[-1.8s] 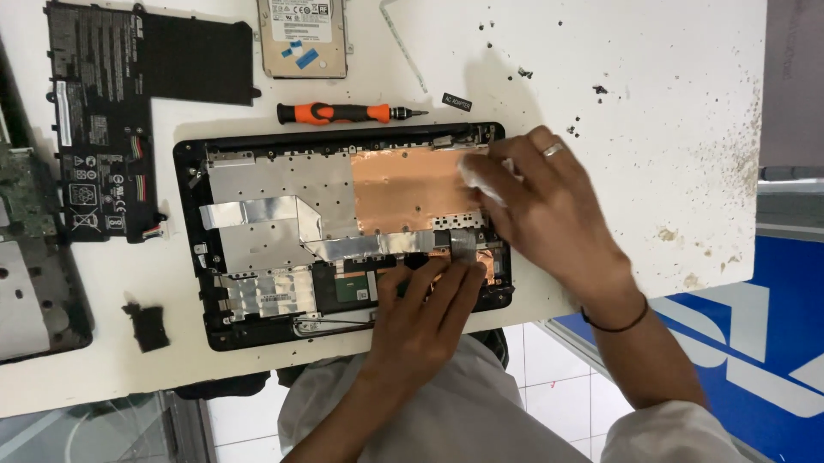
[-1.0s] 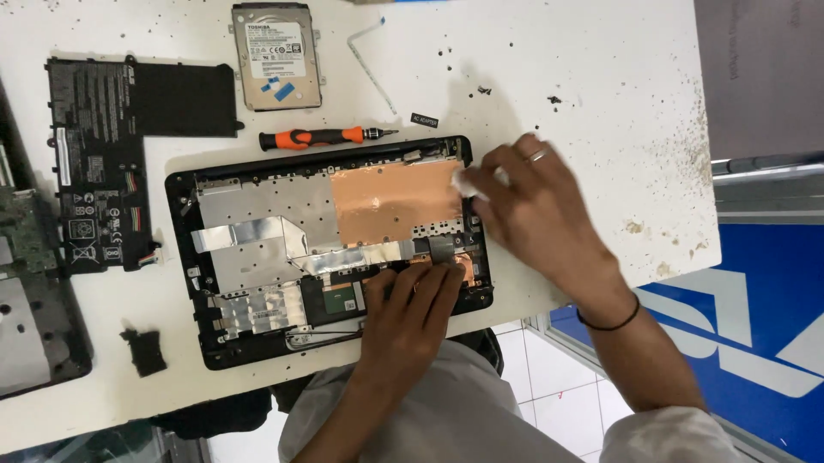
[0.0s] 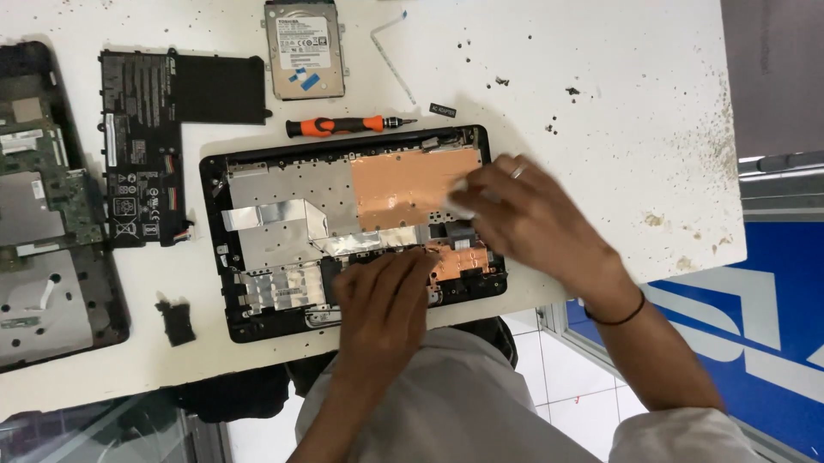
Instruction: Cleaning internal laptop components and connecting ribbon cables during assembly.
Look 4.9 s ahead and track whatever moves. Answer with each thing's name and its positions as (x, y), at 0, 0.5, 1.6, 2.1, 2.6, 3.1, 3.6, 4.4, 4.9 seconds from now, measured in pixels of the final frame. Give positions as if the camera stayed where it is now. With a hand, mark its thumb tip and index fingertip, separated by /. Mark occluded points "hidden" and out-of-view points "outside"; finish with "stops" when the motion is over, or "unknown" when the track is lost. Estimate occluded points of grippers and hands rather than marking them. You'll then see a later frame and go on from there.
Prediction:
crumpled white tissue: (461, 198) (484, 175) (523, 257) (471, 292) (512, 238) (467, 232) (454, 227) (472, 213) (482, 213)
left hand: (427, 271)/(434, 258) (346, 266)/(354, 254) (320, 281)/(334, 269) (424, 271)/(427, 253) (453, 262)/(463, 263) (457, 262)/(444, 260) (454, 262)/(440, 267) (435, 279)/(425, 276) (433, 277)/(427, 276)
right hand: (465, 209)/(449, 199) (480, 183)/(469, 163) (523, 258)/(504, 235) (471, 290)/(448, 280) (513, 240)/(491, 215) (497, 230)/(455, 217) (476, 222)/(440, 219) (489, 204)/(452, 220) (496, 210)/(457, 216)

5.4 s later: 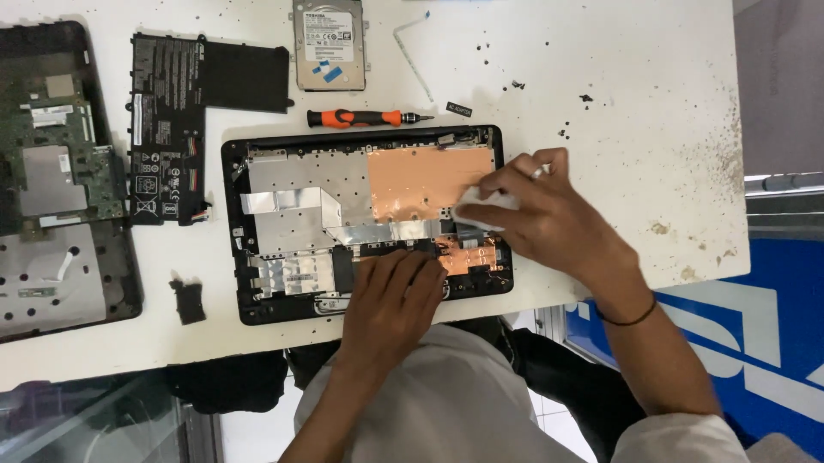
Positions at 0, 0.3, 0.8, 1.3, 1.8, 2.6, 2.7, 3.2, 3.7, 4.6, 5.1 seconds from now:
crumpled white tissue: (487, 206) (507, 203) (527, 217) (521, 236) (526, 247) (497, 275) (495, 268) (529, 258) (638, 210) (622, 210) (614, 210)
small black pad: (556, 224) (556, 224) (556, 224) (556, 224) (556, 224) (556, 224) (556, 224) (556, 224) (556, 224) (553, 227) (509, 234)
left hand: (438, 267)/(435, 269) (441, 269)/(436, 266) (429, 266)/(437, 263) (425, 269)/(437, 263) (421, 275)/(434, 267) (384, 287)/(387, 280) (375, 285)/(379, 283) (317, 285)/(320, 281) (324, 279)/(323, 275) stops
right hand: (483, 204)/(456, 213) (518, 196)/(483, 212) (519, 215)/(496, 214) (521, 226)/(503, 237) (510, 235)/(501, 258) (481, 264)/(466, 269) (487, 257)/(461, 261) (529, 251)/(507, 237) (642, 200)/(637, 228) (555, 237)/(560, 224) (517, 244)/(506, 237)

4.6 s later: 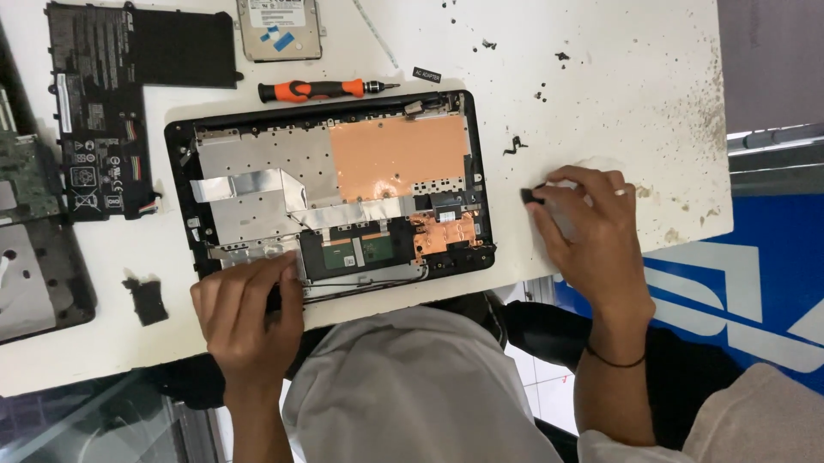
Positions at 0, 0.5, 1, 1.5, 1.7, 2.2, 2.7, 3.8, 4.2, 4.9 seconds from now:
small black pad: (532, 195) (484, 205) (490, 193) (483, 195) (481, 201) (491, 203) (474, 196) (479, 210) (476, 185) (504, 168)
right hand: (534, 205)/(539, 191) (493, 215)/(481, 208) (506, 191)/(490, 193) (500, 198)/(487, 193) (495, 196)/(482, 200) (491, 222)/(486, 190) (500, 207)/(478, 201) (492, 199)/(475, 206) (479, 184)/(488, 178) (508, 149)/(505, 156)

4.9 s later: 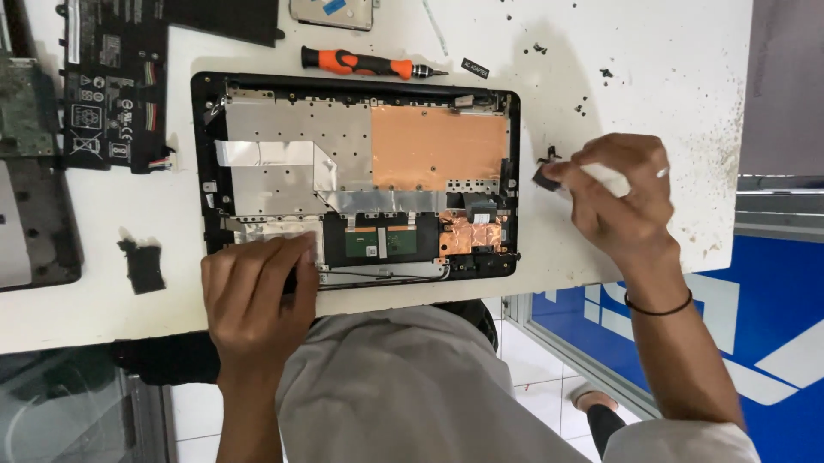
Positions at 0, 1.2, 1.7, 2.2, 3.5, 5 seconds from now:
small black pad: (547, 177) (534, 207) (527, 199) (525, 241) (490, 286) hidden
thin black antenna wire: (384, 274) (384, 274) (384, 274) (384, 274) (282, 296) (304, 262)
left hand: (303, 245)/(311, 241) (305, 241)/(307, 239) (305, 241)/(307, 237) (306, 243)/(306, 239) (270, 272)/(271, 267) (367, 306)/(373, 296)
right hand: (555, 158)/(554, 165) (534, 217)/(538, 199) (526, 205)/(542, 194) (530, 252)/(539, 231) (495, 284)/(493, 299) (492, 300)/(481, 275)

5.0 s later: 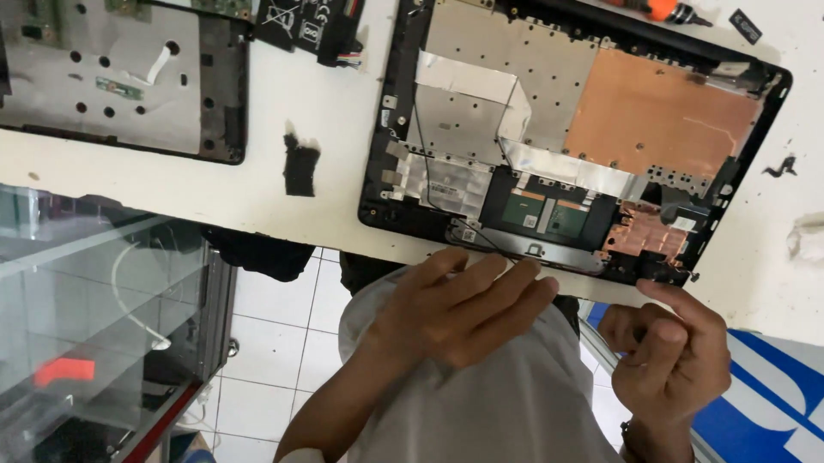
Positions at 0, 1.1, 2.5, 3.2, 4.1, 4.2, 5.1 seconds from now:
small black pad: hidden hidden (551, 242) (471, 56) (605, 19) outside (652, 49)
left hand: (539, 293)/(548, 284) (507, 273)/(475, 250) (503, 220)/(497, 195) (422, 158)/(396, 108) (414, 155)/(402, 115) (411, 154)/(401, 117) (406, 144)/(399, 121)
right hand: (666, 326)/(647, 288) (546, 357)/(559, 343) (556, 230)/(533, 221) (496, 81)/(472, 45) (586, 63)/(613, 7) (660, 12)/outside (659, 66)/(670, 33)

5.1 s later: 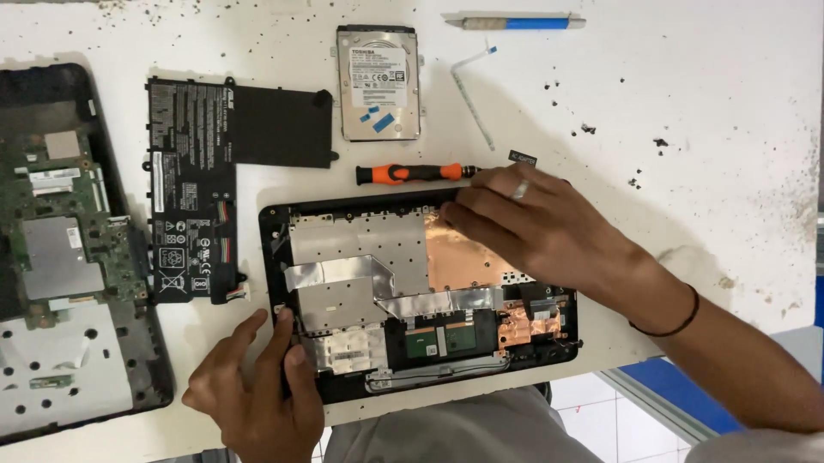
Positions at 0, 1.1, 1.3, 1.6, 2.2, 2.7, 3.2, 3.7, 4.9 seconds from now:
small black pad: (444, 212) hidden hidden hidden hidden (511, 192) (555, 167) (573, 145) (553, 168)
black display cable with connector: hidden (527, 191) (534, 170) (539, 156) (523, 161) (520, 163) (528, 153) stops
left hand: (290, 345)/(286, 318) (475, 226)/(495, 186) (494, 197)/(518, 159) (541, 166)/(548, 136) (507, 152)/(504, 155) (507, 149)/(501, 155) (518, 132)/(519, 144) (515, 135)/(519, 142) (512, 136)/(516, 148)
right hand: (457, 217)/(448, 204) (538, 190)/(544, 170) (544, 169)/(550, 154) (541, 164)/(548, 141) (527, 192)/(527, 179) (528, 189)/(522, 188) (556, 162)/(554, 173) (599, 133)/(577, 147) (559, 170)/(558, 172)

